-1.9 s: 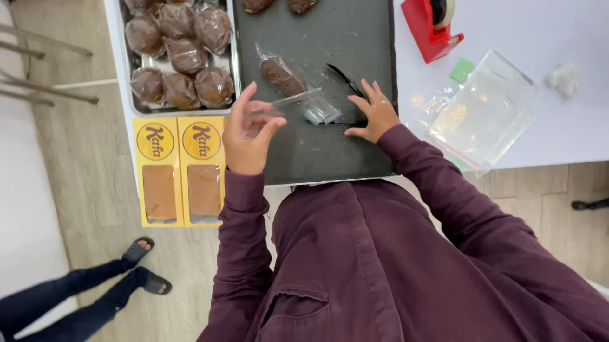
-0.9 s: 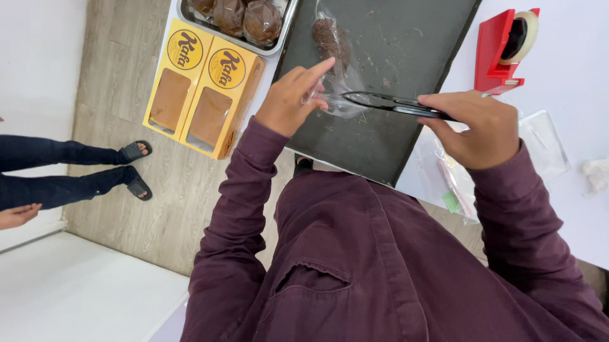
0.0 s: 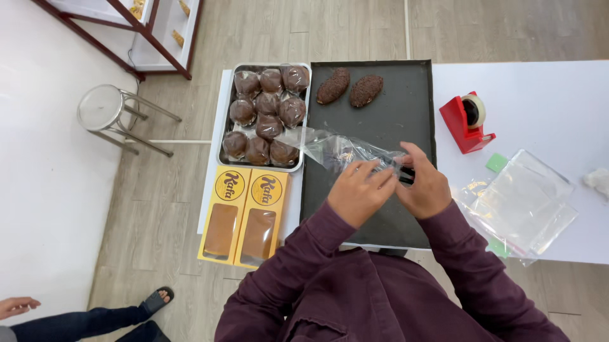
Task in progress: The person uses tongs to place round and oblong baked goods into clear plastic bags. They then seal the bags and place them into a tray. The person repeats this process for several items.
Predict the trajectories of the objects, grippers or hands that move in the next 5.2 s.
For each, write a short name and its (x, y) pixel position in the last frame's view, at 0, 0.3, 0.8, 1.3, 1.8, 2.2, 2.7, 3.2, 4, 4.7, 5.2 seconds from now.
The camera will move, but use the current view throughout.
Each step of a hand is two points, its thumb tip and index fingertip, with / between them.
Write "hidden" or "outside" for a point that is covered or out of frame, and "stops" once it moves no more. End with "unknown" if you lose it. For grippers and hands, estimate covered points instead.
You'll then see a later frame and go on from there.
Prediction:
black tongs: (388, 168) (384, 159) (345, 153) (368, 143) (352, 158) (322, 166) (308, 175) (317, 176) (329, 183) (399, 150) (407, 82)
clear plastic bag: (333, 150) (365, 124) (345, 129) (348, 119) (347, 137) (339, 147) (331, 153) (350, 160) (325, 156) (275, 164) (280, 177)
left hand: (397, 184)/(399, 182) (339, 196)/(304, 166) (341, 141)/(331, 126) (341, 132)/(314, 124) (341, 155)/(333, 119) (304, 154)/(303, 122) (290, 162)/(303, 127) (312, 168)/(321, 132) (282, 166)/(291, 131) (238, 177)/(245, 147) (246, 188)/(249, 160)
right hand: (392, 179)/(404, 157) (389, 181)/(396, 160) (365, 174)/(409, 134) (379, 164)/(397, 148) (371, 176)/(374, 151) (361, 180)/(364, 155) (349, 186)/(353, 170) (352, 182)/(361, 164) (355, 198)/(368, 164) (428, 183)/(428, 140) (413, 111)/(417, 79)

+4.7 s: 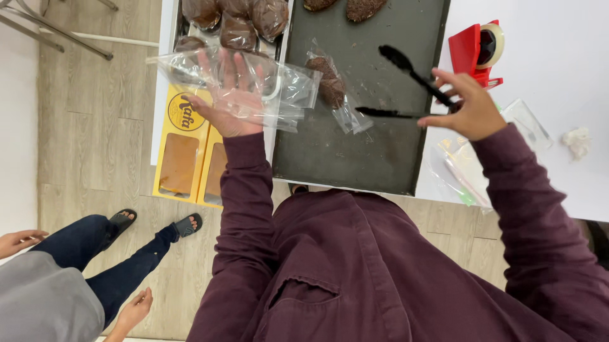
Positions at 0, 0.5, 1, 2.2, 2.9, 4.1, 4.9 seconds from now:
black tongs: (409, 90) (421, 3) outside (404, 14) (409, 76) (403, 54) (332, 73)
clear plastic bag: (243, 87) (247, 106) (251, 91) (254, 76) (293, 32) (288, 12) (328, 127)
oblong chocolate sprinkle pastry: (364, 9) (364, 9) (364, 9) (371, 6) (362, 56) (275, 13) (318, 105)
left hand: (191, 103)/(200, 59) (203, 118)/(207, 77) (207, 103)/(212, 62) (213, 87)/(223, 57) (258, 43)/(247, 22) (236, 21)/outside (308, 108)/(334, 104)
right hand: (421, 129)/(432, 76) (419, 33)/outside (422, 23)/outside (412, 34)/(416, 13) (417, 101)/(420, 72) (410, 99)/(445, 49) (333, 99)/(351, 91)

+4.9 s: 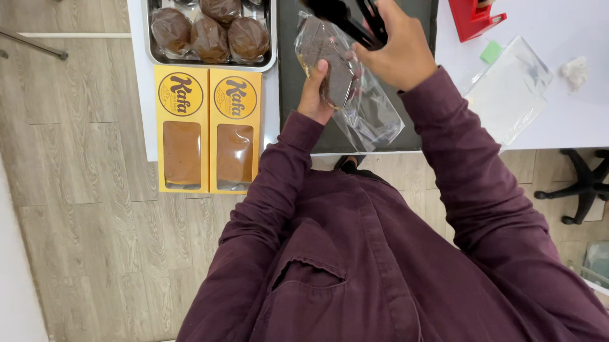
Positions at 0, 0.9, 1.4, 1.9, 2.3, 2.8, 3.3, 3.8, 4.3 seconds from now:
black tongs: (352, 19) (366, 87) (389, 53) (350, 38) (341, 56) (352, 80) (318, 91) (328, 69) (574, 73)
clear plastic bag: (347, 85) (338, 100) (360, 109) (367, 111) (364, 110) (353, 99) (337, 112) (335, 98) (335, 98)
oblong chocolate sprinkle pastry: (328, 65) (323, 78) (346, 91) (351, 93) (347, 91) (338, 87) (326, 100) (321, 81) (321, 81)
left hand: (324, 67)/(348, 60) (307, 80)/(330, 58) (318, 75)/(365, 67) (338, 81)/(367, 69) (326, 80)/(355, 70) (313, 78)/(350, 64) (290, 100)/(301, 92) (261, 118)/(269, 106) (428, 95)/(435, 95)
right hand: (354, 50)/(375, 37) (371, 126)/(390, 102) (368, 85)/(403, 59) (378, 64)/(382, 45) (376, 82)/(380, 58) (365, 102)/(379, 77) (347, 97)/(344, 87) (352, 92)/(352, 80) (542, 100)/(557, 103)

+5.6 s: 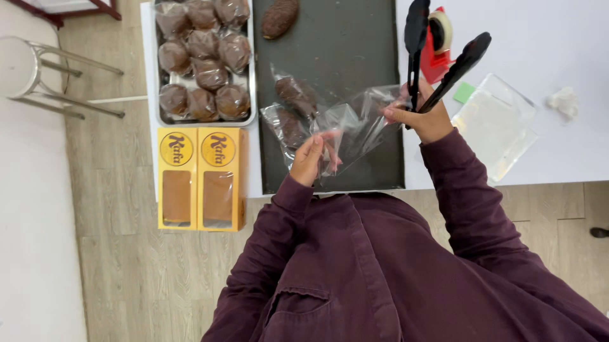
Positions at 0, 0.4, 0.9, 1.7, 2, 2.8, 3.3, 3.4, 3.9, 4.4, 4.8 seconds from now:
black tongs: (433, 71) (393, 89) (394, 114) (398, 94) (384, 65) (380, 75) (327, 52) (333, 35) (310, 70) (287, 76) (268, 87)
clear plastic bag: (357, 125) (304, 98) (295, 88) (340, 100) (275, 67) (290, 55) (336, 53) (352, 45) (300, 67) (295, 71) (258, 77)
left hand: (316, 143)/(331, 137) (273, 152)/(269, 132) (247, 110)/(245, 104) (323, 113)/(325, 101) (361, 59)/(371, 55) (355, 61)/(362, 64) (419, 77)/(440, 60) (376, 96)/(374, 79) (252, 81)/(259, 45) (229, 87)/(243, 48) (201, 96)/(229, 49)
right hand: (385, 120)/(403, 103) (337, 117)/(356, 110) (348, 147)/(365, 136) (410, 106)/(469, 97) (368, 78)/(388, 70) (363, 79)/(374, 81) (358, 87)/(355, 79) (358, 81)/(356, 67) (332, 97)/(332, 79) (304, 106)/(315, 77) (286, 109)/(296, 83)

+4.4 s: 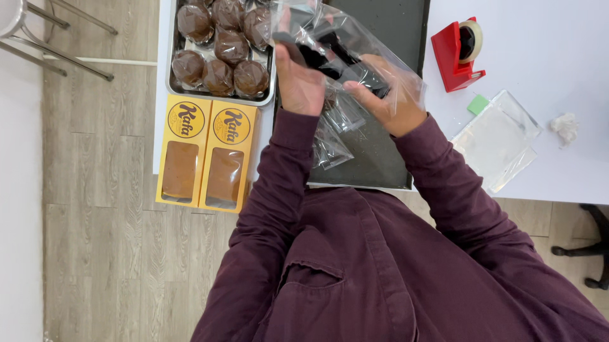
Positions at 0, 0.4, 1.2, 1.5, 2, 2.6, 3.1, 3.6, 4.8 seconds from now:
black tongs: (335, 59) (298, 66) (298, 53) (311, 44) (380, 3) outside outside (349, 19) (387, 44)
clear plastic bag: (344, 55) (305, 55) (306, 45) (287, 33) (226, 50) (231, 97) (240, 94) (241, 97) (259, 8)
oblong chocolate sprinkle pastry: (313, 3) (313, 3) (313, 3) (313, 3) (313, 3) (313, 3) (317, 9) (319, 20) (348, 36)
left hand: (277, 60)/(291, 22) (243, 65)/(275, 21) (251, 61)/(265, 13) (235, 43)/(242, 1) (170, 66)/(178, 24) (195, 110)/(198, 69) (206, 111)/(210, 69) (207, 109)/(214, 69) (204, 18)/(206, 7)
right hand: (348, 92)/(362, 65) (329, 93)/(341, 68) (325, 90)/(343, 60) (331, 93)/(343, 59) (398, 49)/(411, 20) (357, 10)/outside (377, 33)/outside (363, 53)/(373, 26) (414, 70)/(410, 50)

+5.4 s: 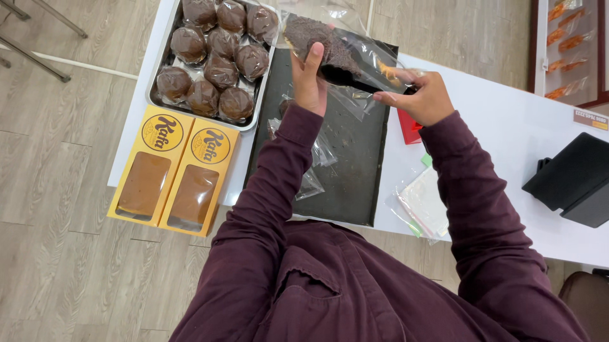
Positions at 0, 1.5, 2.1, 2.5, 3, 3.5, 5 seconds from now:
black tongs: (366, 76) (362, 117) (377, 133) stops
clear plastic bag: (343, 55) (280, 115) (316, 169) (344, 174) (359, 150) (343, 171) (344, 181)
oblong chocolate sprinkle pastry: (321, 46) (256, 108) (301, 160) (332, 166) (358, 168) (339, 192) (340, 204)
left hand: (319, 52)/(297, 37) (215, 108)/(246, 76) (282, 158)/(309, 132) (288, 147)/(339, 132) (326, 128)/(365, 146) (327, 155)/(344, 165) (325, 172)/(344, 176)
right hand: (376, 103)/(384, 80) (361, 132)/(379, 130) (359, 137)/(366, 137) (351, 161)/(369, 172) (386, 143)/(390, 158) (369, 146)/(353, 148) (351, 149)/(348, 142)

